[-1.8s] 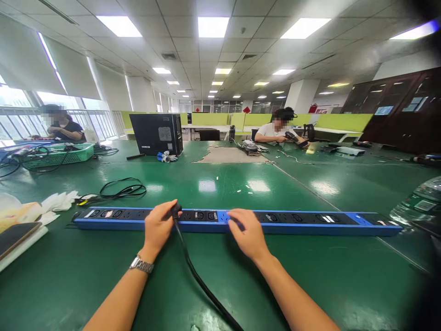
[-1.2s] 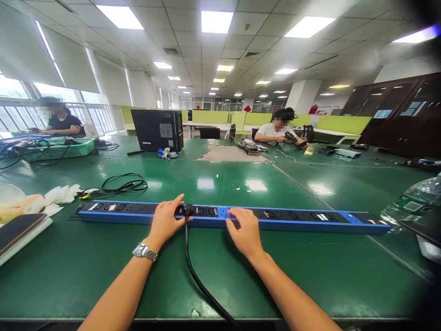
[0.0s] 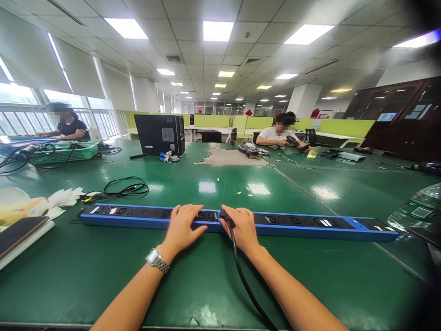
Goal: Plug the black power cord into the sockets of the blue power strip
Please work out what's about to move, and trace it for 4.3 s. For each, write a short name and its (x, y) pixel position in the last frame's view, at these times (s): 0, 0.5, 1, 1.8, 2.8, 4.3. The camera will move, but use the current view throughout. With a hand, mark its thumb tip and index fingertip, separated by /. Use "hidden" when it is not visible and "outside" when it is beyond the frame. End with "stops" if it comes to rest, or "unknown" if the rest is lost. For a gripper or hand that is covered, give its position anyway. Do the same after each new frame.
black power cord with plug: (225, 216) (228, 219) (182, 209) (187, 216) (264, 216) (269, 219)
left hand: (204, 226)/(203, 207) (225, 215)/(232, 208) (186, 212)/(186, 205) (185, 223)/(185, 200) (189, 226)/(184, 201) (264, 226)/(266, 211)
right hand: (222, 219)/(222, 207) (228, 228)/(229, 206) (227, 228)/(229, 209) (192, 223)/(194, 206) (257, 215)/(256, 209) (261, 229)/(268, 210)

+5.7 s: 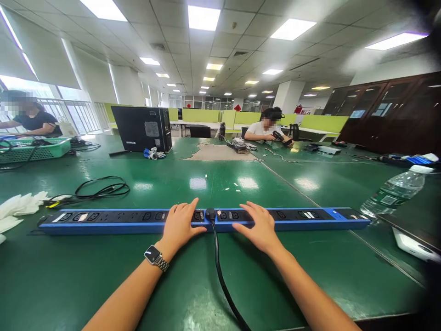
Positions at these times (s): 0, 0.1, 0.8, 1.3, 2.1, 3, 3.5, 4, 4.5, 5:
black power cord with plug: (211, 216) (211, 216) (255, 213) (254, 213) (256, 219) (167, 220) (169, 217) (216, 213) (212, 216) (215, 213)
left hand: (205, 227)/(200, 200) (204, 228)/(200, 203) (205, 229)/(200, 204) (204, 229)/(200, 204) (250, 218)/(256, 212) (175, 217)/(181, 206) (170, 224)/(170, 197) (178, 227)/(170, 198) (180, 226)/(175, 203) (211, 215)/(218, 205)
right hand: (234, 223)/(239, 207) (223, 224)/(227, 206) (250, 214)/(248, 207) (248, 214)/(246, 207) (248, 227)/(253, 210) (246, 228)/(253, 209) (172, 223)/(173, 208) (209, 211)/(208, 205) (207, 218)/(205, 210) (249, 211)/(253, 204)

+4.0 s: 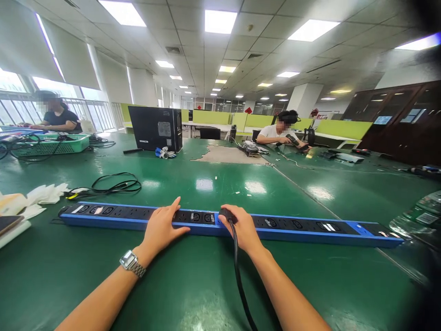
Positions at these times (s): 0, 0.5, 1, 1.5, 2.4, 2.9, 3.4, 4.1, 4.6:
black power cord with plug: (227, 215) (223, 218) (226, 215) (270, 222) (262, 219) (265, 220) (280, 208) (185, 214) (185, 215)
left hand: (187, 226)/(181, 197) (190, 226)/(185, 202) (222, 217)/(230, 207) (265, 220)/(268, 211) (260, 219)/(262, 213) (261, 224)/(263, 215) (240, 253)/(245, 236) (163, 208)/(166, 207) (167, 209)/(173, 206)
right hand: (220, 213)/(219, 207) (218, 220)/(216, 211) (263, 217)/(266, 209) (281, 215)/(276, 211) (280, 214)/(275, 211) (271, 224)/(265, 212) (270, 207)/(274, 198) (181, 213)/(186, 213) (181, 216)/(183, 211)

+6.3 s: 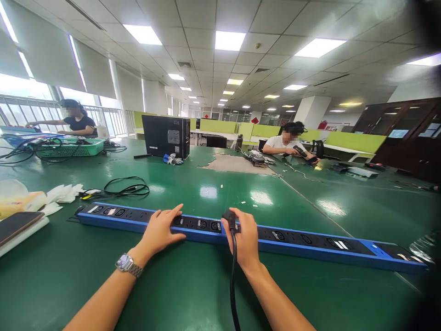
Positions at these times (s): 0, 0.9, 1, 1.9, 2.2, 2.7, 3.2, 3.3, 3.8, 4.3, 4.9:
black power cord with plug: (230, 220) (192, 222) (190, 223) (268, 230) (275, 231) (272, 232) (275, 234) (273, 235) (274, 232) (198, 218) (191, 222)
left hand: (184, 232)/(183, 204) (182, 231)/(185, 213) (184, 231)/(187, 211) (267, 233)/(268, 225) (272, 234)/(274, 225) (267, 230)/(267, 229) (274, 264)/(268, 230) (269, 305)/(269, 270) (263, 313)/(264, 279) (260, 306)/(266, 287) (233, 299)/(242, 278)
right hand: (221, 221)/(224, 213) (189, 224)/(191, 218) (195, 232)/(197, 216) (292, 223)/(285, 223) (292, 223)/(284, 222) (289, 224)/(282, 223) (280, 232)/(273, 224) (271, 240)/(268, 225) (270, 228)/(273, 223) (192, 218)/(194, 214) (186, 222)/(191, 218)

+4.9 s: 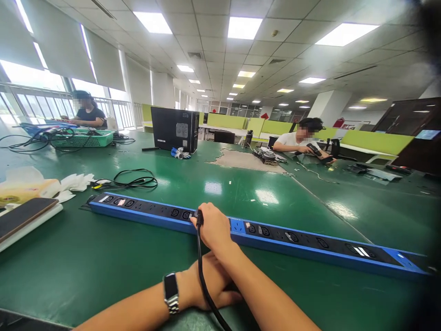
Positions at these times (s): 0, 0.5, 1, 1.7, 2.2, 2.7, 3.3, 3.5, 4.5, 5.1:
black power cord with plug: (199, 218) (204, 217) (202, 216) (199, 216) (228, 214) (238, 224) (241, 226) (252, 220) (286, 237) (271, 222)
left hand: (243, 299)/(252, 278) (188, 199)/(193, 198) (192, 205)/(196, 201) (196, 220)/(203, 211) (229, 215)/(230, 204) (238, 226)/(240, 218) (232, 241)/(236, 215) (235, 241)/(235, 217) (245, 238)/(242, 217) (266, 222)/(272, 211)
right hand: (194, 218)/(199, 213) (196, 215)/(199, 212) (197, 217)/(201, 215) (225, 238)/(230, 221) (247, 230)/(252, 222) (247, 235)/(246, 221) (235, 228)/(237, 215) (247, 218)/(249, 210) (277, 238)/(287, 222) (278, 246)/(283, 228)

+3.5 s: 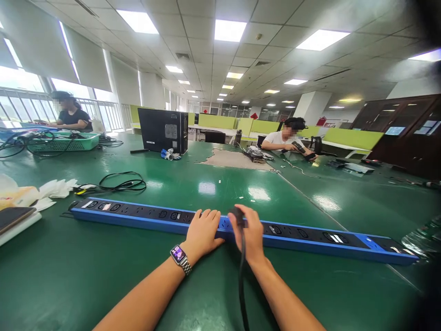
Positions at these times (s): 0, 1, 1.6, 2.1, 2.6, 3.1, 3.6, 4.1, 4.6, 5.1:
black power cord with plug: (238, 216) (271, 230) (255, 217) (184, 214) (185, 218) (188, 218) (225, 197) (230, 223) (228, 223) (267, 221)
left hand: (224, 238)/(223, 215) (232, 234)/(230, 214) (251, 218)/(256, 207) (185, 217)/(190, 209) (188, 224)/(189, 203) (181, 225)/(185, 207) (191, 231)/(187, 207) (191, 231)/(187, 207) (221, 228)/(229, 212) (265, 223)/(266, 213)
right hand: (233, 215)/(235, 207) (262, 232)/(271, 217) (264, 240)/(268, 223) (262, 240)/(268, 223) (255, 236)/(263, 220) (185, 220)/(183, 209) (220, 199)/(221, 189) (227, 222)/(225, 215) (239, 226)/(250, 210) (285, 215)/(285, 214)

